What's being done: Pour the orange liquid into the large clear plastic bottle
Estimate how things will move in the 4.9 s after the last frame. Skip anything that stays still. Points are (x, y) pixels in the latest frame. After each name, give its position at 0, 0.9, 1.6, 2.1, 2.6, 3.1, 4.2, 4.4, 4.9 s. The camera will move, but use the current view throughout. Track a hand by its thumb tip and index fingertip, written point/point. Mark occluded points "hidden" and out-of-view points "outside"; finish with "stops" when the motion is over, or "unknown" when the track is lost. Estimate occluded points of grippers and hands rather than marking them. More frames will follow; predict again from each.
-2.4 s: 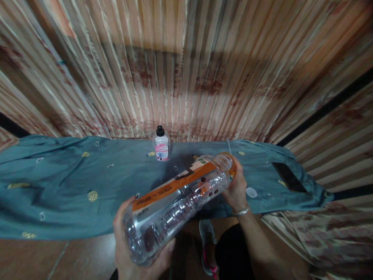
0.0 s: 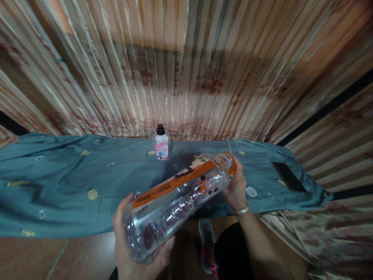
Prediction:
left hand: (168, 222)/(132, 195) (169, 222)/(133, 194) (169, 223)/(131, 192) (170, 226)/(131, 194) (171, 226)/(133, 194) (173, 228)/(132, 196) (174, 229)/(135, 199) (172, 230)/(135, 199) (171, 228)/(134, 199)

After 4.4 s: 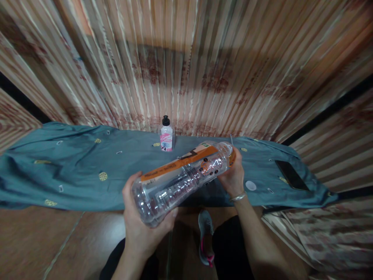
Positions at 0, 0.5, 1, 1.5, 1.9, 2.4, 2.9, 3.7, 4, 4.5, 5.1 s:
large clear plastic bottle with orange label: (181, 182) (181, 183) (181, 183) (184, 181) (185, 181) (185, 183) (186, 186) (186, 188) (185, 189) stops
left hand: (172, 200)/(141, 173) (171, 199)/(140, 173) (172, 203)/(140, 175) (176, 203)/(143, 175) (180, 204)/(143, 176) (181, 204)/(143, 178) (186, 205)/(137, 178) (188, 204)/(133, 178) (188, 209)/(135, 179) (183, 208)/(131, 180) (187, 209)/(133, 183)

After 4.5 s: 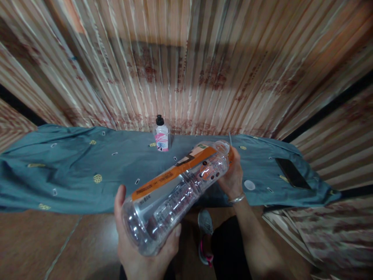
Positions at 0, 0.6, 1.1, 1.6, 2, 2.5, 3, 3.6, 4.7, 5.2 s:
left hand: (173, 213)/(117, 186) (177, 215)/(121, 188) (176, 215)/(121, 189) (176, 215)/(121, 189) (175, 213)/(121, 188) (175, 214)/(121, 188) (176, 214)/(121, 187) (174, 216)/(120, 191) (172, 218)/(123, 194) (172, 218)/(125, 194)

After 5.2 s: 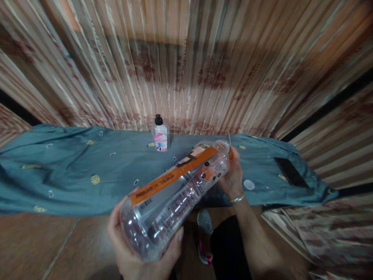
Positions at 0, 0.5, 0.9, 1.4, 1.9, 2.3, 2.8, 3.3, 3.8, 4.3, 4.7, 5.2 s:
left hand: (172, 220)/(124, 196) (175, 219)/(127, 195) (175, 217)/(127, 195) (178, 216)/(124, 192) (174, 215)/(126, 190) (171, 217)/(123, 192) (171, 216)/(123, 191) (174, 216)/(124, 191) (170, 216)/(131, 193) stops

